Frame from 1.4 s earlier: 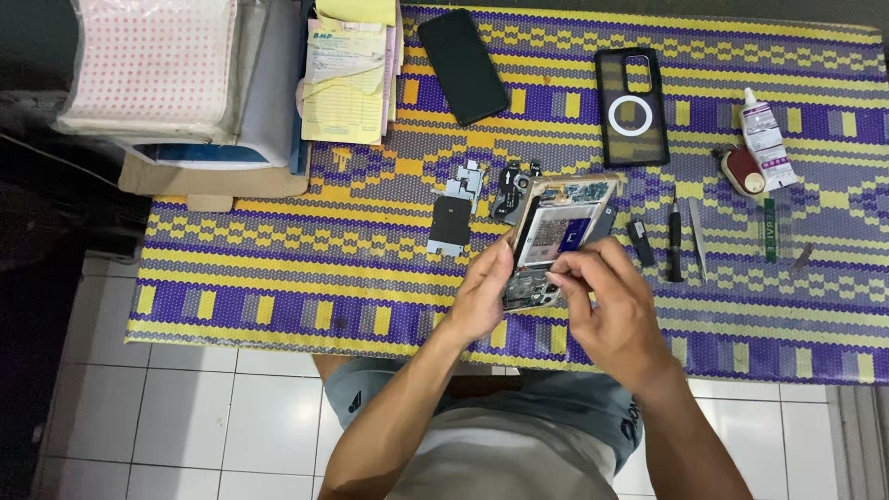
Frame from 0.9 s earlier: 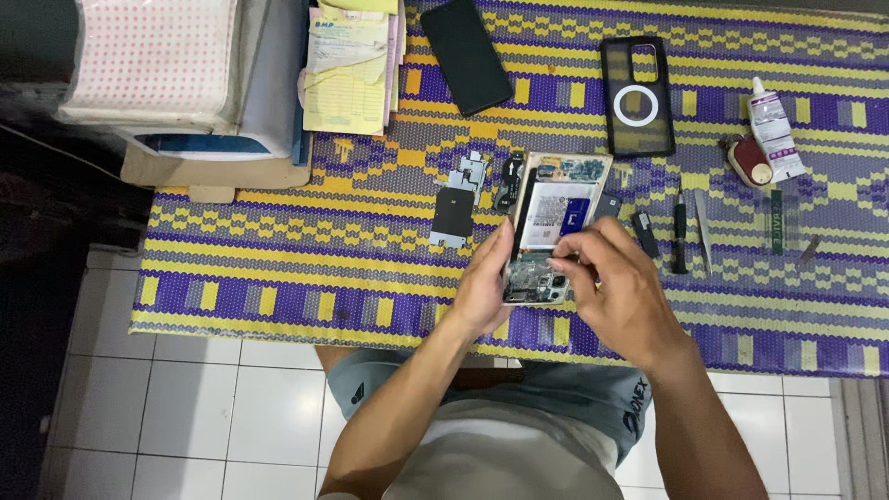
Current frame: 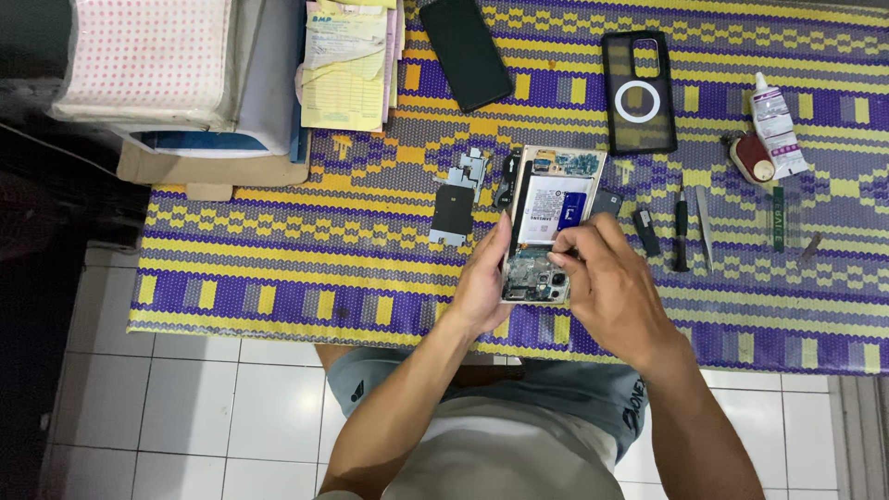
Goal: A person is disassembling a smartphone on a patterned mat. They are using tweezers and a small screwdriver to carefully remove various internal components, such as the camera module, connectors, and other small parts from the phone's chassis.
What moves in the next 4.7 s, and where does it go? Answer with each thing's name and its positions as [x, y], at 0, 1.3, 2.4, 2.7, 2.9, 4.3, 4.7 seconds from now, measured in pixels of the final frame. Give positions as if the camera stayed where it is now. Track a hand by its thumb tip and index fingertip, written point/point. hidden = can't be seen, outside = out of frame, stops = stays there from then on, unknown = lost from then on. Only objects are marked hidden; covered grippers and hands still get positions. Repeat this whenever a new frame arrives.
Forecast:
opened smartphone chassis: [551, 224] [520, 268] [532, 292] [524, 281] [528, 282] [525, 287] [525, 295]
metal tweezers: [704, 226] [704, 226] [704, 226] [704, 226] [704, 226] [717, 230] [795, 236]
small black module with white label: hidden [521, 203] [529, 209] [531, 211] [537, 212] [539, 224] [542, 233]
left hand: [510, 220]/[546, 218] [532, 253]/[532, 178] [551, 283]/[559, 216] [535, 269]/[532, 190] [540, 268]/[540, 193] [539, 277]/[556, 204] [541, 285]/[559, 216]
right hand: [559, 259]/[560, 256] [617, 281]/[605, 267] [543, 242]/[544, 232] [763, 187]/[760, 190] [715, 237]/[718, 233] [727, 254]/[725, 241] [813, 243]/[815, 246]

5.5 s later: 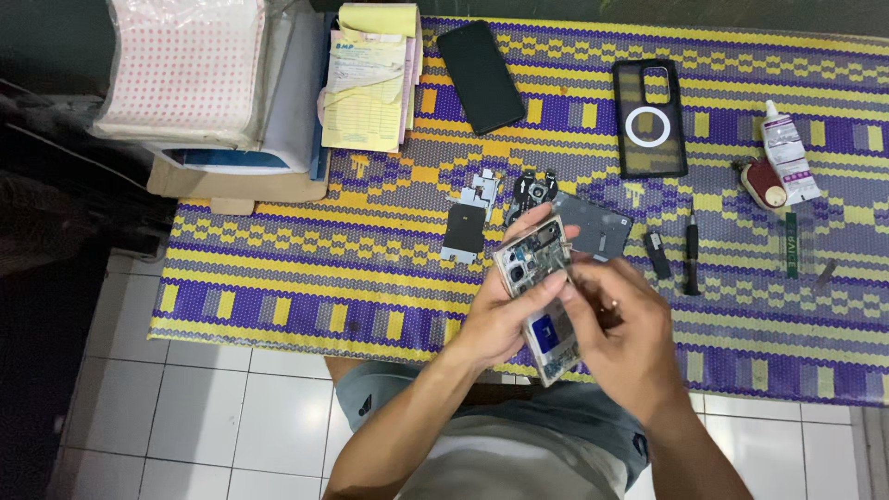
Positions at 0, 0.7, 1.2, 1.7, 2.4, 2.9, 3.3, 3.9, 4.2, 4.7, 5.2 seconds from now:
opened smartphone chassis: [543, 300] [538, 292] [533, 280] [531, 271] [530, 269] [527, 283] [533, 285] [530, 276] stops
metal tweezers: [597, 293] [583, 288] [572, 288] hidden hidden hidden hidden hidden hidden hidden hidden
left hand: [560, 288]/[552, 214] [551, 265]/[537, 212] [554, 265]/[541, 225] [549, 263]/[534, 239] [549, 267]/[527, 252] [550, 274]/[522, 249] [562, 286]/[536, 251] [557, 282]/[530, 256] stops
right hand: [566, 298]/[563, 279] [560, 274]/[554, 269] [556, 278]/[553, 273] [553, 280]/[553, 268] [554, 282]/[549, 270] [550, 285]/[547, 279] [565, 284]/[553, 278] [554, 279]/[548, 282] stops

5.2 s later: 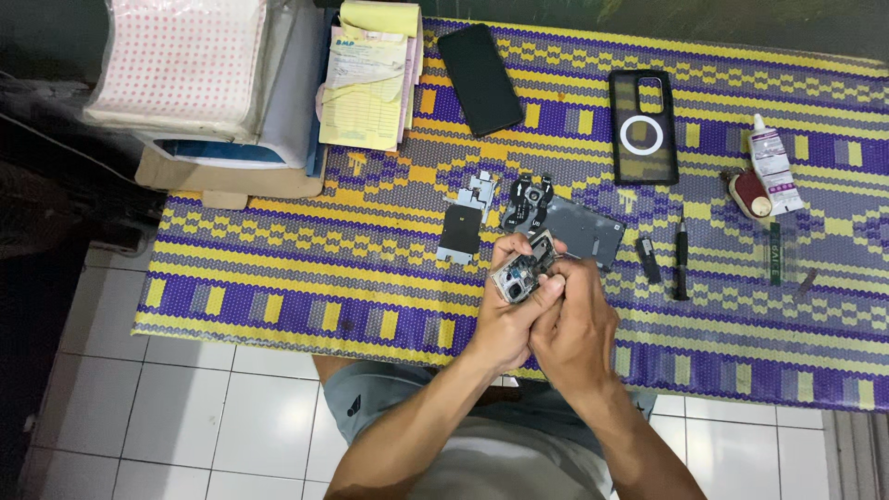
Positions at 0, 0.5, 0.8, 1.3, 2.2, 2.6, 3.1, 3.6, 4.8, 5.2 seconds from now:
opened smartphone chassis: [528, 275] [521, 288] [547, 294] [552, 300] [547, 309] [541, 323] [548, 327] [540, 339] [529, 335] [524, 331]
metal tweezers: hidden hidden hidden [749, 272] [751, 286] [752, 293] stops
small black module with white label: [540, 246] [727, 363] [727, 363] [727, 363] [706, 261] [637, 204] stops
left hand: [558, 283]/[528, 259] [540, 264]/[521, 254] [532, 252]/[525, 243] [490, 237]/[551, 239] [481, 241]/[556, 238] [483, 241]/[569, 242] [508, 243]/[581, 234] [510, 241]/[580, 242] [506, 232]/[573, 241] [504, 230]/[571, 237]
right hand: [556, 283]/[552, 282] [539, 269]/[538, 265] [582, 261]/[576, 245] [743, 282]/[753, 275] [697, 274]/[695, 267] [640, 208]/[641, 203] [568, 290]/[565, 281] [579, 294]/[564, 279] [547, 297]/[550, 273] [556, 287]/[550, 273]

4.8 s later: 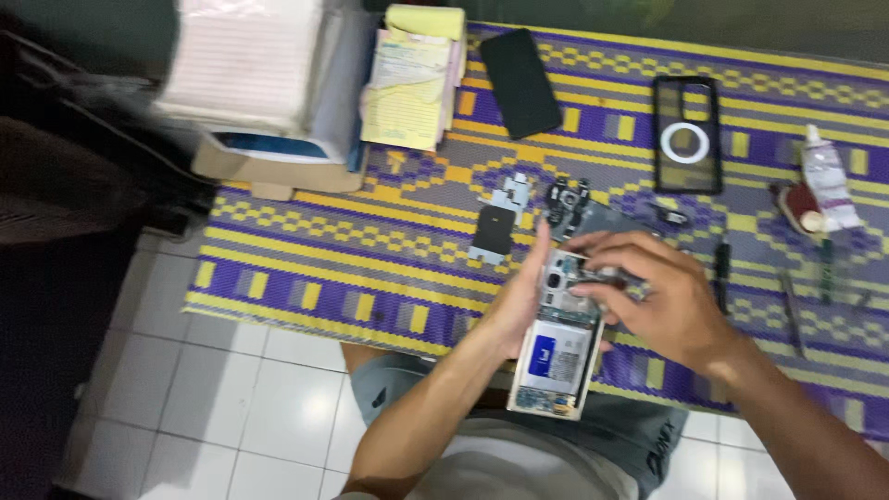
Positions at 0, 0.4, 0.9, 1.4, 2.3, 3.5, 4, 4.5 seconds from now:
opened smartphone chassis: [558, 335] [554, 330] [566, 331] [567, 325] [575, 319] [578, 307] stops
left hand: [541, 231]/[608, 245] [539, 230]/[606, 240] [554, 230]/[617, 239] [555, 226]/[617, 233] [605, 279]/[617, 236] [599, 276]/[608, 233] [595, 271]/[603, 219] [596, 266]/[606, 220]
right hand: [579, 298]/[583, 274] [589, 289]/[583, 274] [607, 299]/[600, 280] [594, 279]/[592, 267] [629, 253]/[622, 245] [620, 286]/[616, 279] [614, 279]/[609, 275] [615, 279]/[611, 277]

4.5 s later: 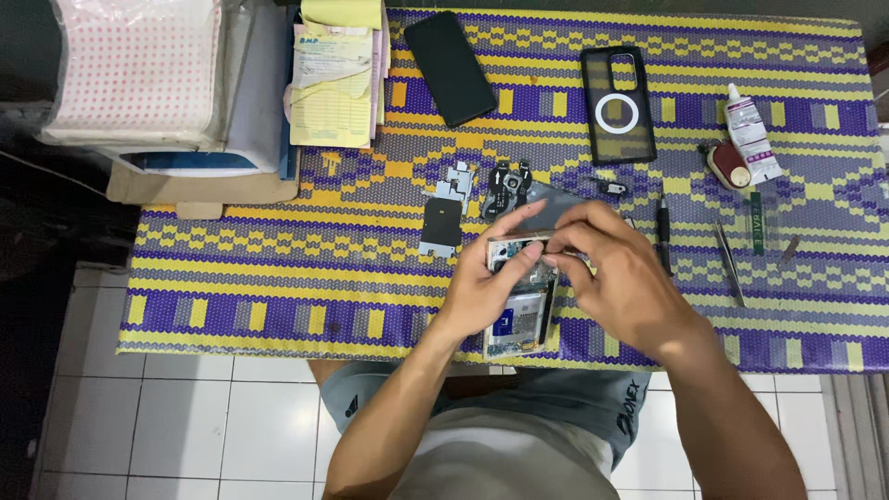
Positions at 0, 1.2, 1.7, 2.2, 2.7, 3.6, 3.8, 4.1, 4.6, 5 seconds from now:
opened smartphone chassis: [520, 297] [515, 299] [513, 305] [515, 286] [590, 276] [511, 214] [510, 210] [506, 207] [503, 206] [517, 209]
metal tweezers: [729, 262] [729, 262] [729, 262] [729, 262] [729, 262] [719, 257] [738, 272] [729, 288] [694, 284] [649, 279]
left hand: [535, 252]/[539, 204] [529, 247]/[532, 208] [530, 244]/[543, 220] [480, 215]/[518, 200] [474, 256]/[548, 240] [512, 278]/[493, 217] [511, 277]/[491, 213] [512, 278]/[491, 210] [510, 277]/[491, 210] [523, 284]/[505, 216]
right hand: [557, 261]/[553, 259] [550, 285]/[545, 251] [550, 286]/[537, 248] [585, 257]/[569, 224] [627, 243]/[625, 222] [725, 270]/[729, 272] [747, 268]/[753, 266] [730, 296]/[727, 291] [684, 280]/[679, 287] [605, 284]/[598, 265]

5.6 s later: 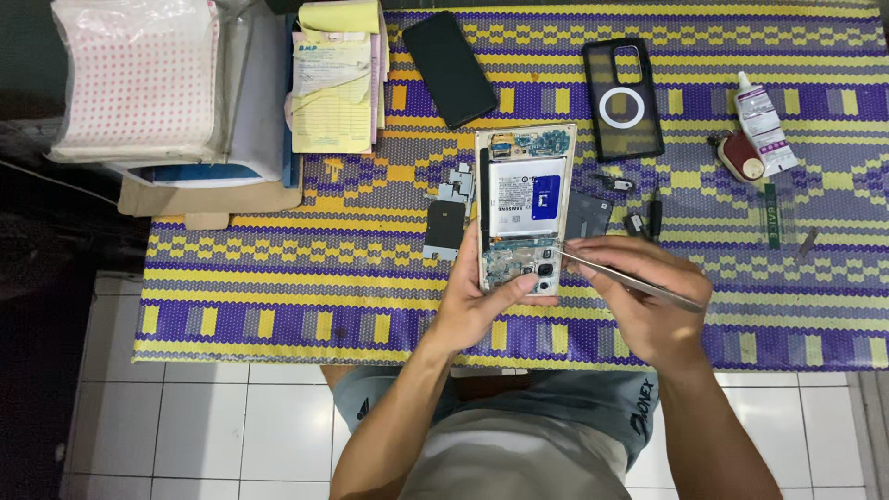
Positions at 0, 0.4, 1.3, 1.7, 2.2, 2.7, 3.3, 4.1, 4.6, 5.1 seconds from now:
opened smartphone chassis: [524, 210] [527, 212] [531, 217] [528, 216] [529, 221] [524, 230] [516, 229] [512, 228] [520, 228] [535, 223]
metal tweezers: [633, 282] [627, 288] [631, 269] [633, 282] [624, 278] [628, 267] [708, 230] stops
left hand: [531, 289]/[503, 211] [532, 289]/[507, 213] [540, 297]/[515, 214] [533, 286]/[509, 214] [532, 282]/[514, 223] [519, 265]/[529, 262] [516, 264]/[513, 272] [518, 254]/[525, 250] [516, 247]/[527, 249] [527, 298]/[538, 237]
right hand: [581, 265]/[581, 260] [580, 263]/[581, 260] [590, 272]/[593, 262] [587, 272]/[586, 267] [584, 275]/[581, 269] [576, 275]/[582, 264] [663, 240]/[663, 229] [568, 266]/[555, 250] [547, 256]/[541, 250] [558, 254]/[558, 246]

